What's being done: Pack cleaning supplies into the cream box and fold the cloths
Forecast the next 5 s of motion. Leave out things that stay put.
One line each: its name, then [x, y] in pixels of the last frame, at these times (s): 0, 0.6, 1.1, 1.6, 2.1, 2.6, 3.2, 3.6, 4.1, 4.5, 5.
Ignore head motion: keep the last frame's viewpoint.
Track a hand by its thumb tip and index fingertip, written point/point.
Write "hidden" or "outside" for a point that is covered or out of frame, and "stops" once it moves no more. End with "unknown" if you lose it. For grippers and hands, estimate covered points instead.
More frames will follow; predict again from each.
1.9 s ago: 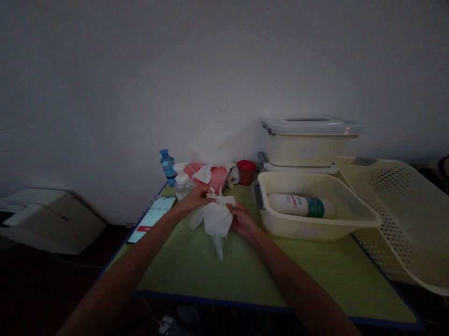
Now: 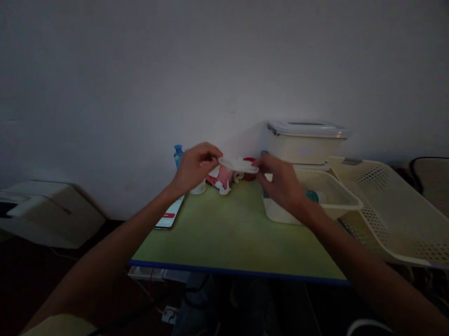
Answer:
white disposable glove: [237, 165] [232, 220] [234, 233] stops
white disposable glove: [238, 176] [238, 176] [238, 176] [238, 176] [238, 176] [238, 163] [241, 179] [231, 200] [235, 193] [236, 198] [236, 199]
left hand: [221, 161]/[221, 160] [218, 245]/[224, 251] [242, 232]/[246, 220] [245, 242]/[246, 215] [233, 177]/[235, 170] [237, 157]/[241, 150] [234, 165]/[227, 173] [225, 182]/[226, 193] [228, 193]/[228, 195] [227, 191]/[223, 194] [233, 204]/[233, 195]
right hand: [258, 172]/[253, 172] [255, 252]/[247, 252] [248, 212]/[238, 210] [241, 211]/[235, 210] [240, 213]/[234, 212] [238, 214]/[232, 213] [238, 210]/[235, 194] [242, 199]/[238, 198] [247, 194]/[246, 194] [238, 207]/[242, 194] [242, 202]/[238, 201]

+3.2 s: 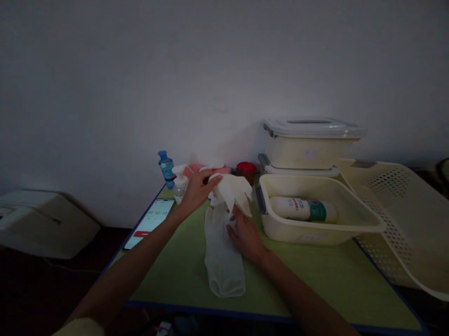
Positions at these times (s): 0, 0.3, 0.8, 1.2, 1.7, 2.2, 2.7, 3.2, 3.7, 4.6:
white disposable glove: [232, 191] [220, 215] [225, 205] [226, 212] [227, 212] [221, 216] [230, 199] [233, 198] [206, 219] [218, 221]
left hand: [222, 176]/[214, 185] [213, 194]/[216, 207] [217, 207]/[218, 209] [215, 205]/[213, 206] [223, 221]/[224, 209] [221, 202]/[220, 203] [220, 201]/[218, 199] [206, 196]/[203, 185] [219, 166]/[217, 168] [196, 157]/[197, 166]
right hand: [230, 226]/[226, 207] [234, 215]/[229, 212] [239, 209]/[238, 207] [228, 224]/[234, 208] [233, 218]/[229, 216] [228, 206]/[225, 209] [244, 144]/[247, 154] [243, 149]/[230, 150] [229, 175]/[225, 175] [246, 161]/[248, 168]

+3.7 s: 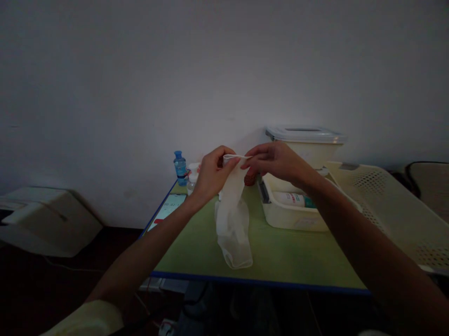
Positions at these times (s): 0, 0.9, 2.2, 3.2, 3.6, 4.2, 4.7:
white disposable glove: [231, 196] [241, 195] [233, 218] [233, 223] stops
left hand: [240, 158]/[238, 160] [226, 151]/[225, 157] [225, 240]/[225, 243] [218, 252]/[225, 259] [223, 262]/[228, 258] [219, 254]/[229, 255] [219, 254]/[226, 256]
right hand: [247, 165]/[244, 165] [261, 154]/[262, 159] [250, 246]/[245, 248] [253, 258]/[245, 261] [250, 262]/[240, 258] [249, 265]/[243, 257] [250, 261]/[243, 263]

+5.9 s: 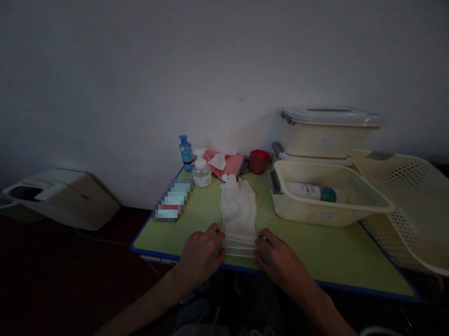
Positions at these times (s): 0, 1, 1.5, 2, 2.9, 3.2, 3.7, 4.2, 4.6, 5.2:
white disposable glove: [239, 250] [239, 228] [239, 227] [239, 226] [238, 202] [240, 183] [250, 150] [249, 152] [243, 167] [243, 168]
white disposable glove: [239, 211] [238, 215] [239, 217] [239, 217] [238, 197] [241, 180] [250, 150] [248, 152] [243, 166] [243, 168]
left hand: [218, 244]/[223, 240] [222, 249]/[226, 253] [218, 255]/[227, 253] [223, 260]/[226, 260] [221, 212]/[223, 212] [222, 165]/[223, 168] [230, 75]/[230, 86] [234, 114]/[233, 118] [238, 127]/[235, 118] [234, 135]/[231, 129]
right hand: [260, 248]/[256, 249] [259, 255]/[253, 256] [260, 261]/[250, 257] [259, 261]/[253, 262] [252, 211]/[249, 209] [255, 167]/[257, 172] [271, 84]/[271, 89] [263, 112]/[265, 116] [263, 116]/[265, 121] [263, 135]/[264, 132]

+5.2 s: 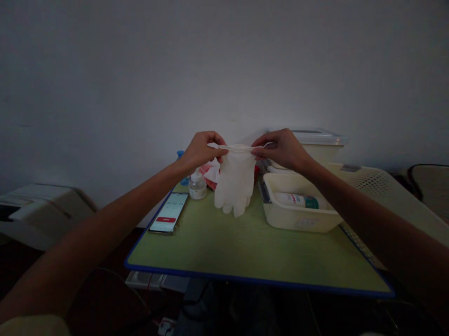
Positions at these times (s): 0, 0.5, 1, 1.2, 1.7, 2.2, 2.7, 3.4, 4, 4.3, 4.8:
white disposable glove: [236, 179] [233, 181] [237, 180] [237, 185] [238, 182] [238, 181] [240, 178] [239, 177] [238, 190] [236, 191] [239, 193]
white disposable glove: [236, 179] [233, 181] [237, 180] [237, 185] [238, 182] [238, 181] [240, 178] [239, 177] [238, 190] [236, 191] [239, 193]
left hand: [228, 152]/[225, 148] [229, 151]/[225, 144] [225, 146]/[229, 141] [225, 147]/[230, 143] [233, 146]/[229, 145] [229, 139]/[229, 132] [229, 139]/[229, 136] [228, 137]/[227, 135] [228, 149]/[227, 146] [228, 157]/[224, 152] [230, 161]/[224, 156]
right hand: [251, 152]/[252, 150] [252, 153]/[256, 152] [252, 148]/[257, 149] [252, 147]/[257, 148] [253, 150]/[253, 149] [257, 142]/[261, 144] [259, 143]/[262, 145] [260, 137]/[257, 137] [262, 149]/[258, 152] [260, 158]/[260, 159] [260, 164]/[263, 164]

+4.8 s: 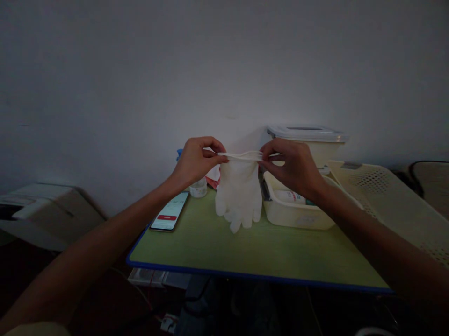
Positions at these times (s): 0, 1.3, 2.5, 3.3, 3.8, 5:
white disposable glove: [239, 191] [225, 194] [226, 196] [232, 193] [236, 194] [238, 179]
white disposable glove: [239, 191] [227, 193] [227, 194] [232, 193] [236, 194] [238, 179]
left hand: [229, 159]/[224, 155] [229, 167]/[226, 163] [227, 169]/[225, 166] [226, 172]/[224, 168] [227, 172]/[225, 168] [227, 137]/[224, 135]
right hand: [260, 162]/[263, 162] [253, 173]/[247, 168] [252, 176]/[250, 173] [261, 167]/[257, 174] [262, 165]/[253, 165] [266, 135]/[257, 138]

